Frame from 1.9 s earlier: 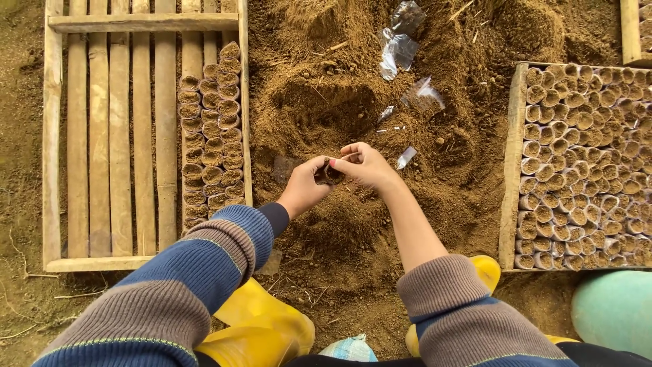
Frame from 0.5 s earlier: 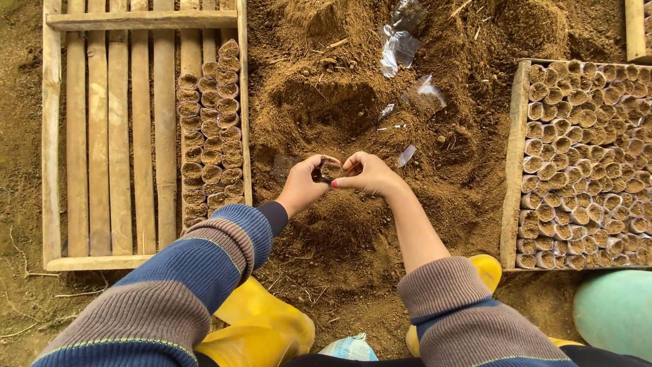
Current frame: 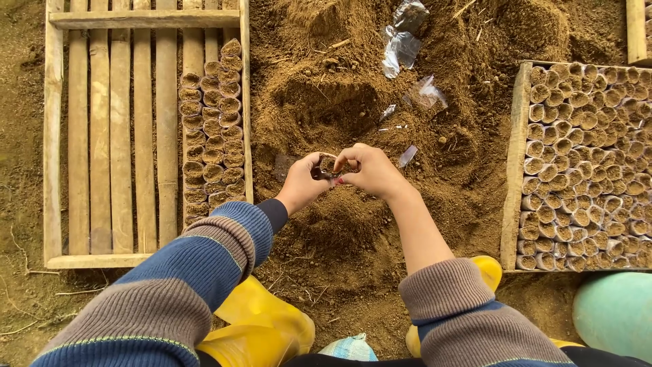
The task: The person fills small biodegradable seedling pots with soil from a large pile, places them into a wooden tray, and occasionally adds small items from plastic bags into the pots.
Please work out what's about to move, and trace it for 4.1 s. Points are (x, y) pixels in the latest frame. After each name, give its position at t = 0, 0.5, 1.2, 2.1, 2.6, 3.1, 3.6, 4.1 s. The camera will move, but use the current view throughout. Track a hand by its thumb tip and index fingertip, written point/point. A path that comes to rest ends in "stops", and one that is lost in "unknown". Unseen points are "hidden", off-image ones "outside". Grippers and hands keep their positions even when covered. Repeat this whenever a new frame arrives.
small soil-filled plastic seedling pot: (328, 168) (329, 169) (330, 171) (243, 125) (195, 34) (232, 29) stops
left hand: (338, 182)/(335, 163) (338, 183)/(337, 165) (335, 186)/(338, 165) (254, 136)/(250, 120) (207, 41)/(202, 23) (230, 34)/(240, 24) (225, 27)/(238, 26) (235, 25)/(233, 28)
right hand: (340, 182)/(336, 169) (340, 175)/(341, 171) (335, 175)/(346, 160) (281, 97)/(277, 95) (296, 124)/(288, 118) (300, 138)/(296, 128) stops

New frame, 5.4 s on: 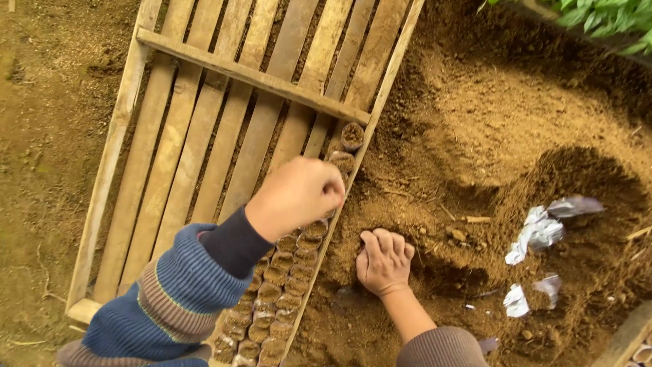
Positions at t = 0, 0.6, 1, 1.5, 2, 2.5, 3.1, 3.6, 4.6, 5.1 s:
small clear plastic seedling pot: (348, 298) (348, 298) (350, 297) (359, 327) (378, 353) outside (369, 334) (371, 342) (383, 344) (387, 349)
left hand: (342, 194)/(344, 195) (317, 278)/(318, 279) (342, 320)/(352, 282) (360, 340)/(361, 331) outside/(375, 360) outside (363, 333)/(368, 332) (366, 349)/(373, 336) (371, 353)/(376, 343) (377, 358)/(383, 349)
right hand: (365, 252)/(364, 238) (380, 278)/(373, 276) (364, 295)/(366, 294) (367, 319)/(370, 329) (378, 351)/(381, 348) outside (399, 333)/(398, 330) (434, 333)/(414, 354) (435, 365)/outside (430, 361)/outside

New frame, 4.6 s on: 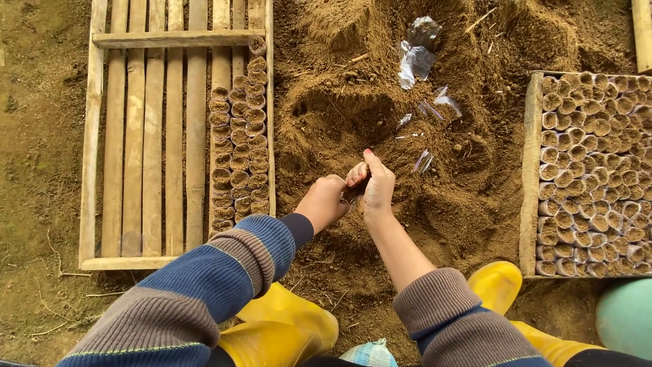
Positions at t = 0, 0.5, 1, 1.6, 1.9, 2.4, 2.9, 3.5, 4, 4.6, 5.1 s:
small clear plastic seedling pot: (349, 194) (349, 189) (342, 179) (333, 168) (326, 166) (310, 167) (320, 143) (332, 136) (353, 138) (349, 141) (336, 135)
left hand: (342, 203)/(345, 196) (344, 197)/(348, 191) (340, 186)/(347, 172) (334, 178)/(341, 156) (330, 174)/(333, 153) (309, 179)/(315, 160) (319, 151)/(325, 138) (335, 148)/(334, 132) (344, 147)/(353, 134) (350, 152)/(354, 138) (342, 149)/(345, 138)
right hand: (367, 149)/(363, 178) (364, 150)/(355, 166) (349, 175)/(352, 170) (350, 166)/(348, 151) (354, 178)/(359, 169) (328, 125)/(327, 139) (329, 98)/(320, 121) (348, 170)/(342, 166) (367, 140)/(361, 131) (371, 93)/(358, 113) (342, 134)/(335, 131)

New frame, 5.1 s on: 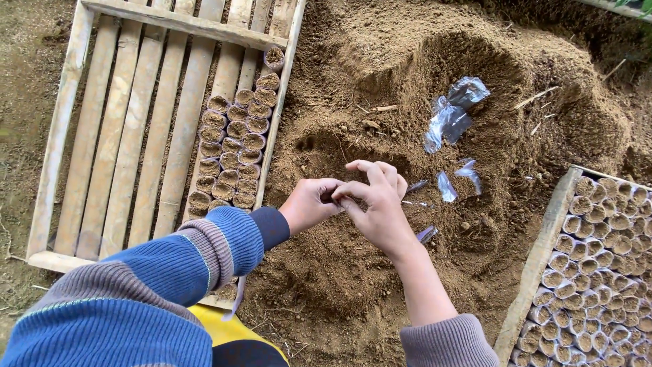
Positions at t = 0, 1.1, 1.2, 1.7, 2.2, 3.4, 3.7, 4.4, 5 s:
small clear plastic seedling pot: (336, 199) (326, 188) (328, 189) (333, 193) (336, 196) (331, 201) (330, 194) (321, 191) (324, 192)
left hand: (340, 204)/(346, 195) (325, 200)/(330, 176) (325, 201)/(330, 177) (337, 210)/(338, 181) (340, 210)/(341, 181) (336, 210)/(341, 189) (326, 210)/(329, 183) (320, 201)/(323, 176) (321, 204)/(325, 177)
right hand: (343, 201)/(336, 197) (324, 246)/(323, 237) (326, 241)/(327, 241) (365, 172)/(350, 171) (334, 190)/(350, 167) (325, 190)/(348, 164) (327, 180)/(337, 164) (335, 186)/(334, 177) (348, 195)/(339, 189)

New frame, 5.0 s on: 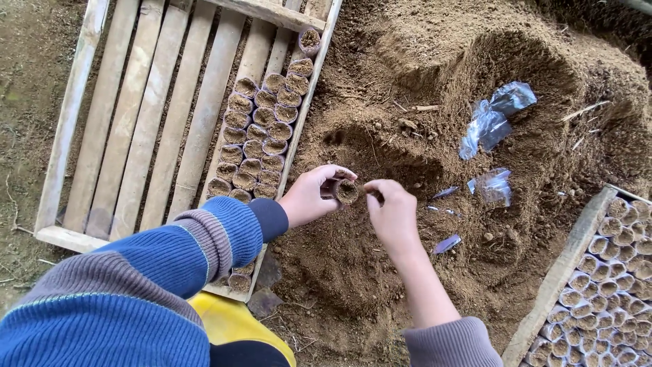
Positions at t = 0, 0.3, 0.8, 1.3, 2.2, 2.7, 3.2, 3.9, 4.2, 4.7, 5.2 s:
small clear plastic seedling pot: (346, 192) (350, 189) (307, 142) (276, 57) (286, 79) (274, 67) (281, 68) stops
clear plastic seedling sleeve: (489, 188) (489, 188) (489, 188) (489, 188) (489, 188) (489, 188) (489, 188) (464, 189) (506, 211) (465, 201) (452, 209)
left hand: (344, 205)/(350, 176) (344, 204)/(349, 173) (317, 154)/(315, 124) (275, 62)/(280, 33) (291, 72)/(291, 71) (276, 60)/(279, 59) (328, 181)/(316, 193) (461, 231)/(460, 221) (485, 230)/(462, 205) (457, 201)/(460, 205) (450, 210)/(455, 202)
right hand: (371, 196)/(364, 190) (368, 190)/(354, 177) (347, 167)/(342, 161) (347, 188)/(348, 173) (351, 197)/(351, 180) (346, 190)/(347, 175) (341, 184)/(335, 169) (466, 202)/(468, 203) (494, 230)/(485, 244) (473, 205)/(466, 211) (445, 205)/(444, 211)

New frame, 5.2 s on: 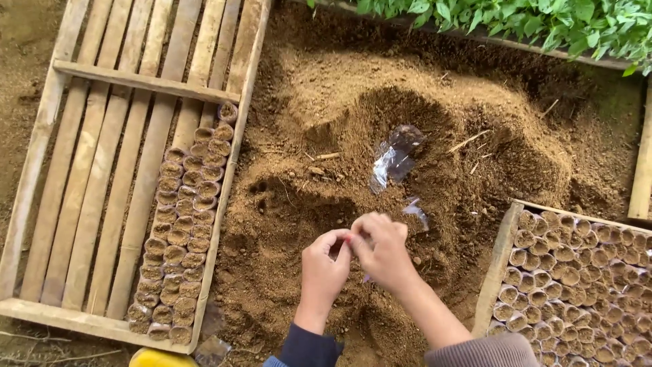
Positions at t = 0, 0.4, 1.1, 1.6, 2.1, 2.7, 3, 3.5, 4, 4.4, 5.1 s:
clear plastic seedling sleeve: (351, 241) (355, 236) (359, 232) (360, 234) (357, 245) (304, 201) (217, 266) (237, 262) (268, 246) (283, 245) (287, 246)
left hand: (350, 242)/(356, 234) (358, 238)/(364, 233) (363, 231)/(358, 243) (363, 241)/(357, 245) (355, 248)/(352, 249) (287, 210)/(294, 207) (217, 265)/(229, 261) (241, 262)/(243, 262) (260, 246)/(267, 244) (275, 244)/(279, 247) (277, 253)/(280, 249)
right hand: (348, 238)/(349, 243) (359, 231)/(353, 238) (371, 221)/(374, 229) (363, 242)/(363, 243) (366, 240)/(368, 244) (337, 224)/(334, 222) (299, 244)/(294, 243) (291, 271)/(295, 252) (313, 211)/(300, 223) (330, 203)/(308, 213) (313, 206)/(292, 252)

